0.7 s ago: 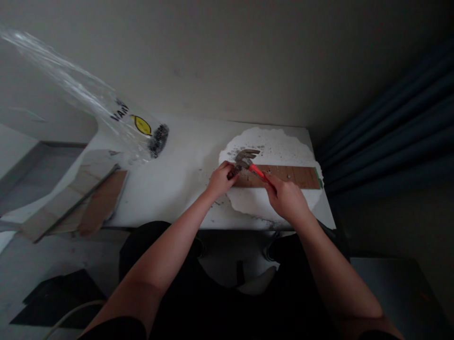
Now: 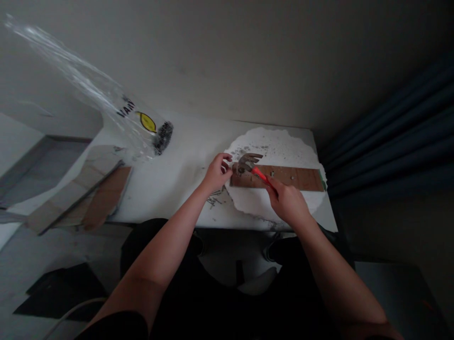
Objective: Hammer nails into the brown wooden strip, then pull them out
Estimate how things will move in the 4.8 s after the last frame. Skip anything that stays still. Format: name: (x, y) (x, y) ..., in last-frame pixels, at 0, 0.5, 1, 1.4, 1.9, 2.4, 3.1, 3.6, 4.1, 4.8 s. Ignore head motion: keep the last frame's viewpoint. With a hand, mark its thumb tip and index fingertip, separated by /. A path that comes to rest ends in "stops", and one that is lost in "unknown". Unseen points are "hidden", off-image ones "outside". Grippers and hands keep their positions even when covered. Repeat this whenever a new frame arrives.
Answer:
red-handled claw hammer: (256, 171) (254, 174) (270, 167) stops
small metal nail: hidden hidden hidden hidden (219, 175) (235, 164) (236, 172) (241, 168) (242, 171) (243, 171)
left hand: (230, 172)/(232, 160) (219, 171)/(221, 166) (214, 194)/(214, 192) (215, 193)/(214, 189) (218, 178)/(218, 174) (235, 166)/(233, 162) (237, 175)/(239, 174) (240, 170)/(241, 169) (243, 174)/(243, 172) (242, 174)/(243, 172)
right hand: (267, 188)/(265, 177) (265, 189)/(262, 179) (280, 183)/(278, 175) stops

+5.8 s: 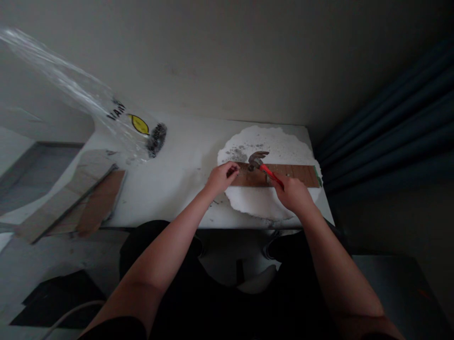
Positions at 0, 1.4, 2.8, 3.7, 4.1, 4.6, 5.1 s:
red-handled claw hammer: (264, 167) (253, 165) (257, 162) (254, 164) (253, 167) (256, 163) (252, 170)
left hand: (237, 173)/(239, 169) (237, 174)/(236, 162) (237, 175)/(236, 162) (237, 175)/(235, 161) (236, 176)/(236, 162) (224, 169)/(224, 156) (221, 168)/(221, 155)
right hand: (273, 181)/(272, 176) (267, 183)/(263, 172) (269, 181)/(265, 167) (267, 183)/(263, 168) (267, 183)/(263, 169) (267, 182)/(265, 169) (264, 186)/(262, 173)

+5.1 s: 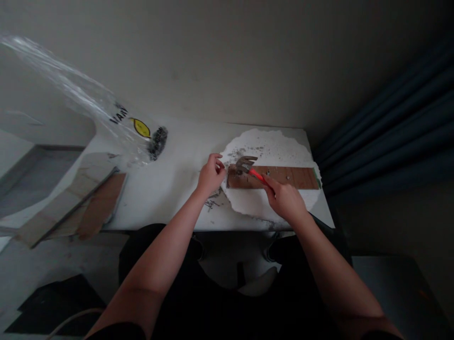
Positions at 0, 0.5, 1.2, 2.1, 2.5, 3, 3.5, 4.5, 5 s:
red-handled claw hammer: (253, 172) (254, 175) (271, 169) (271, 169) (270, 169) (270, 169) (270, 168) (260, 163) (257, 166)
small metal nail: hidden hidden hidden (217, 170) (236, 169) (240, 171) stops
left hand: (222, 170)/(222, 157) (213, 183)/(215, 182) (208, 199)/(208, 193) (219, 171)/(218, 171) (236, 170)/(236, 168) (241, 174)/(242, 173) stops
right hand: (265, 187)/(263, 175) (267, 187)/(265, 177) (280, 183)/(278, 175) (278, 182)/(277, 175) (279, 182)/(278, 175) (280, 183)/(277, 175) (279, 183)/(278, 175) (272, 180)/(268, 168) (271, 183)/(268, 171)

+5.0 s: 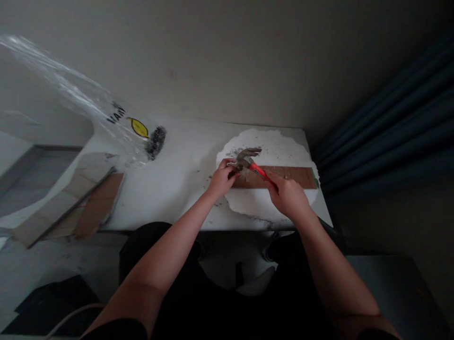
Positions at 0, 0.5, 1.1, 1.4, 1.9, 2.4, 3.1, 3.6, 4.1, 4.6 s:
red-handled claw hammer: (254, 166) (254, 169) (253, 170) (253, 170) (254, 170) (253, 172) (254, 173) (254, 174) (263, 169) (262, 170)
left hand: (238, 174)/(239, 174) (238, 174)/(239, 174) (238, 175)/(238, 176) (238, 176)/(238, 176) (231, 174)/(233, 163) (214, 169)/(215, 166) (212, 195)/(213, 191) (212, 184)/(210, 182) (238, 171)/(236, 170) (240, 173)/(240, 171)
right hand: (268, 182)/(265, 171) (268, 183)/(265, 171) (266, 185)/(263, 174) (267, 185)/(263, 176) (266, 186)/(263, 177) (263, 187)/(261, 178) (264, 187)/(260, 181) (264, 187)/(261, 180) (272, 182)/(271, 176) (273, 183)/(271, 178)

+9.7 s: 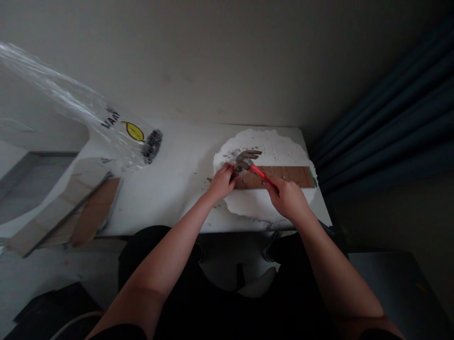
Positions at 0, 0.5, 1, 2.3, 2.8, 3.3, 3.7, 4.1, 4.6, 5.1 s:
red-handled claw hammer: (254, 169) (254, 171) (254, 171) (259, 171) (259, 171) (259, 171) (259, 171) (259, 171) (262, 167) (262, 164)
left hand: (237, 177)/(239, 172) (225, 170)/(228, 162) (214, 172)/(215, 170) (207, 198)/(208, 197) (234, 174)/(234, 173) (238, 175)/(239, 174) stops

